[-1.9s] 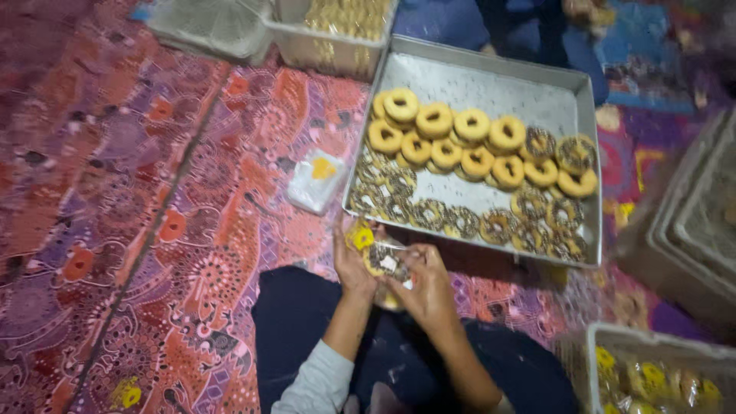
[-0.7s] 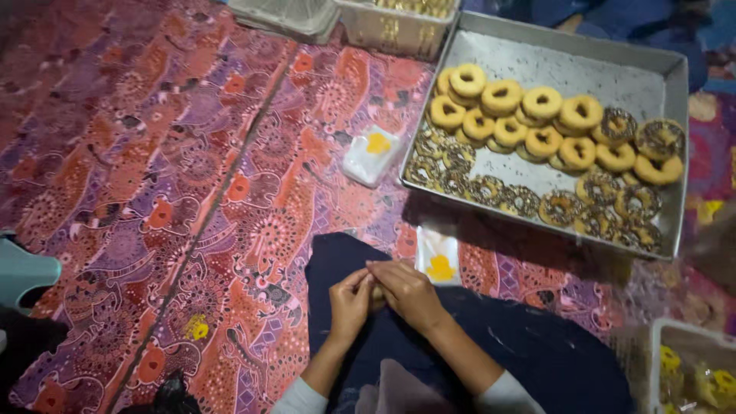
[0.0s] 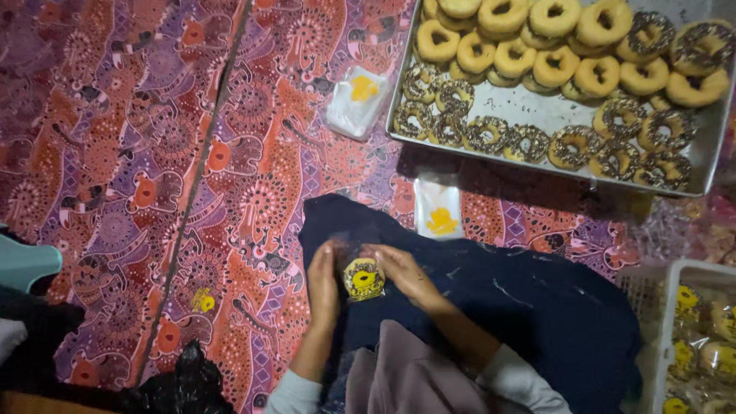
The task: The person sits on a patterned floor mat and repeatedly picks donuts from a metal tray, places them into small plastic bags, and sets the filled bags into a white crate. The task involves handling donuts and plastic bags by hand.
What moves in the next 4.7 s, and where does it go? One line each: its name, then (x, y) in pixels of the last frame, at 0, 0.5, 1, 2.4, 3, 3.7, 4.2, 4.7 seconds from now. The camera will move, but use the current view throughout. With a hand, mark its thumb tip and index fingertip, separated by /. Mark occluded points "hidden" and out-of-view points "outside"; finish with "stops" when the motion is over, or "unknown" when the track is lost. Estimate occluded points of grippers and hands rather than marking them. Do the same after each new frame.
sprinkled donut pair (first): (363, 279) (372, 246) (486, 220) (499, 225) stops
clear plastic bag with yellow logo (first): (363, 276) (370, 241) (485, 219) (499, 225) stops
sprinkled donut pair (second): (644, 125) (644, 125) (644, 125) (651, 120) (523, 179) (435, 208) (342, 276) (349, 276)
clear plastic bag with yellow logo (second): (438, 209) (438, 209) (443, 212) (423, 166) (409, 160) (422, 189) (347, 264) (352, 272)
left hand: (335, 248)/(339, 241) (348, 238)/(351, 248) (436, 205)/(432, 190) (408, 157)/(407, 149) (378, 154)/(404, 146) (439, 237)/(417, 195) (335, 247)/(343, 244) (348, 254)/(351, 247)
right hand: (377, 253)/(365, 247) (390, 236)/(395, 241) (494, 211)/(501, 205) (590, 145)/(635, 124) (521, 201)/(532, 166) (432, 206)/(438, 169) (359, 260)/(357, 250) (354, 254)/(342, 233)

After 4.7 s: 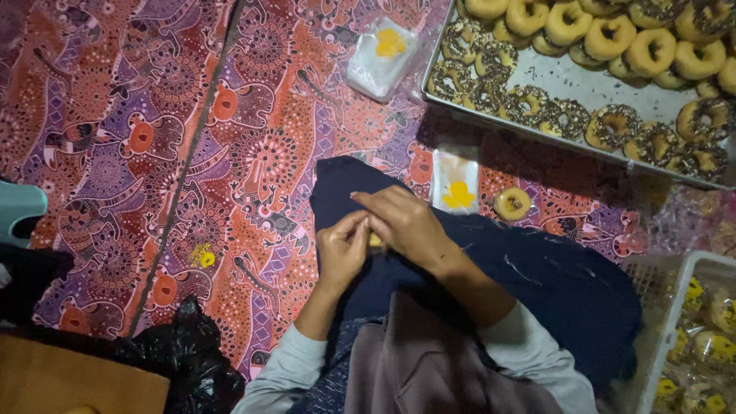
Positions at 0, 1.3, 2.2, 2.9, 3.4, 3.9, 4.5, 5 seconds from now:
sprinkled donut pair (first): (513, 204) (513, 204) hidden outside hidden hidden hidden hidden
clear plastic bag with yellow logo (first): (513, 204) (513, 204) hidden outside hidden hidden hidden hidden
sprinkled donut pair (second): (375, 238) (398, 221) (514, 190) outside outside outside hidden hidden
clear plastic bag with yellow logo (second): (375, 236) (402, 220) (524, 188) outside outside outside hidden hidden
clear plastic bag with yellow logo (third): (455, 182) (455, 182) (455, 182) (455, 182) (473, 190) (498, 190) (495, 192) (469, 183)
left hand: (366, 220)/(368, 213) (380, 229)/(378, 237) (497, 195)/(495, 179) (548, 242)/(547, 214) (463, 181)/(459, 177) (502, 213)/(517, 206) (491, 190)/(494, 172) (458, 160)/(451, 143)
right hand: (373, 219)/(364, 196) (415, 223)/(417, 223) (547, 194)/(548, 195) outside outside (654, 313)/(685, 311) (518, 223)/(530, 204) (490, 209)/(484, 198)

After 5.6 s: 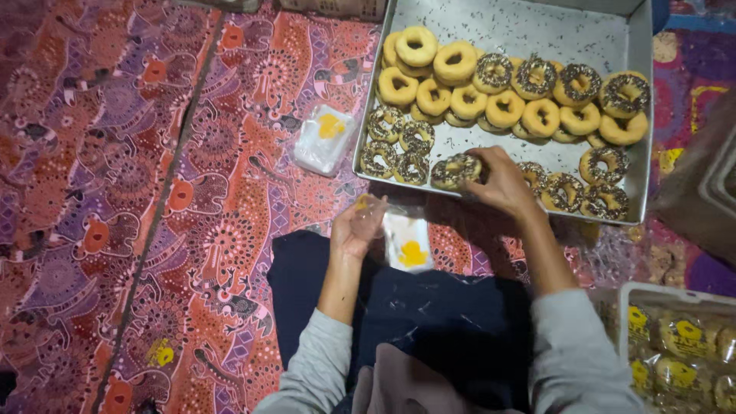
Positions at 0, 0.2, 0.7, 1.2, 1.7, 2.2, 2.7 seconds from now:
sprinkled donut pair (third): (458, 171) (431, 235) (389, 242) (380, 232) (329, 316) (332, 322) (317, 308)
clear plastic bag with yellow logo (third): (367, 215) (367, 214) (375, 220) (382, 231) (332, 298) (336, 313) (323, 296)
left hand: (358, 201)/(364, 198) (361, 198)/(365, 192) (362, 224)/(376, 204) (411, 288)/(408, 270) (310, 296)/(319, 294) (316, 303)/(320, 295) (299, 313)/(285, 292)
right hand: (464, 189)/(470, 155) (439, 248)/(445, 204) (398, 267)/(404, 234) (396, 260)/(398, 226) (330, 313)/(334, 309) (323, 313)/(311, 295) (338, 317)/(331, 295)

